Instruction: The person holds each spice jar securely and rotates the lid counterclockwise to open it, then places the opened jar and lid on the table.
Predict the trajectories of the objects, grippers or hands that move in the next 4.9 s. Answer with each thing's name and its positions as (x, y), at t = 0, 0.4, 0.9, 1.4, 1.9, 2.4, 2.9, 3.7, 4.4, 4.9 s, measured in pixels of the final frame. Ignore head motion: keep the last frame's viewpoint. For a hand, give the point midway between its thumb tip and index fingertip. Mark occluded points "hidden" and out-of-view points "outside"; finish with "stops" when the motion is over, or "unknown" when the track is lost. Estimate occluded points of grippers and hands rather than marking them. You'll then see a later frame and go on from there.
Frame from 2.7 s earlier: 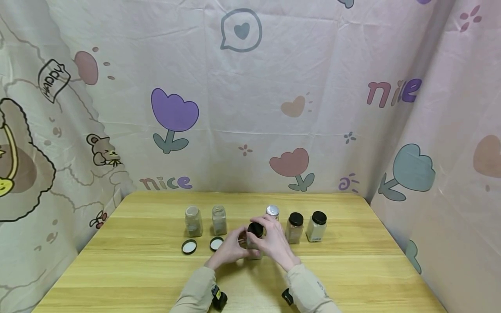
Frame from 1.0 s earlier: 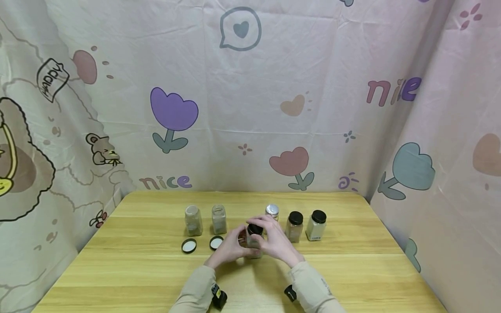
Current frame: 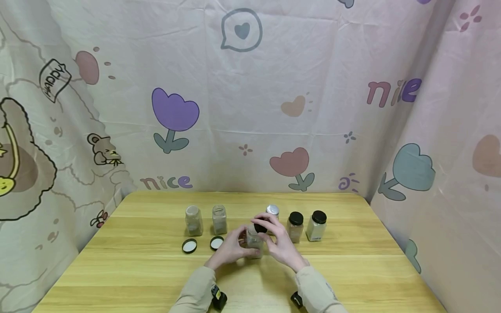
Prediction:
glass jar of gray spice: (254, 242) (252, 237) (248, 230) (246, 224) (246, 220) stops
black jar lid: (261, 226) (262, 227) (259, 232) (258, 234) (257, 235) (258, 233) (258, 236) (248, 243) stops
left hand: (253, 245) (249, 236) (244, 229) (238, 223) (236, 220) (234, 221) (229, 224) (224, 227) (222, 227) unknown
right hand: (249, 229) (252, 229) (251, 237) (250, 238) (249, 239) (250, 240) (250, 240) (243, 247) stops

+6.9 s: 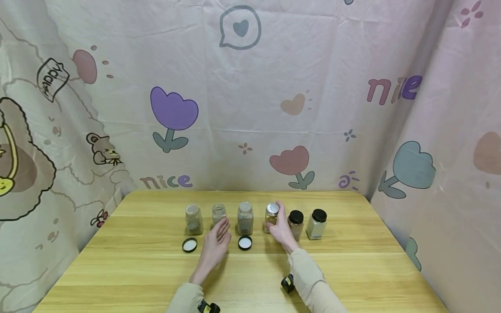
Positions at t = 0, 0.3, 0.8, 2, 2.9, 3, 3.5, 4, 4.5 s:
glass jar of yellow spice: (271, 222) (269, 223) (268, 233) (261, 252) (258, 256) stops
silver jar lid: (272, 209) (271, 210) (269, 219) (263, 238) (258, 241) stops
left hand: (223, 228) (224, 228) (225, 229) (255, 239) stops
right hand: (267, 216) (266, 217) (263, 228) (255, 248) (252, 250) stops

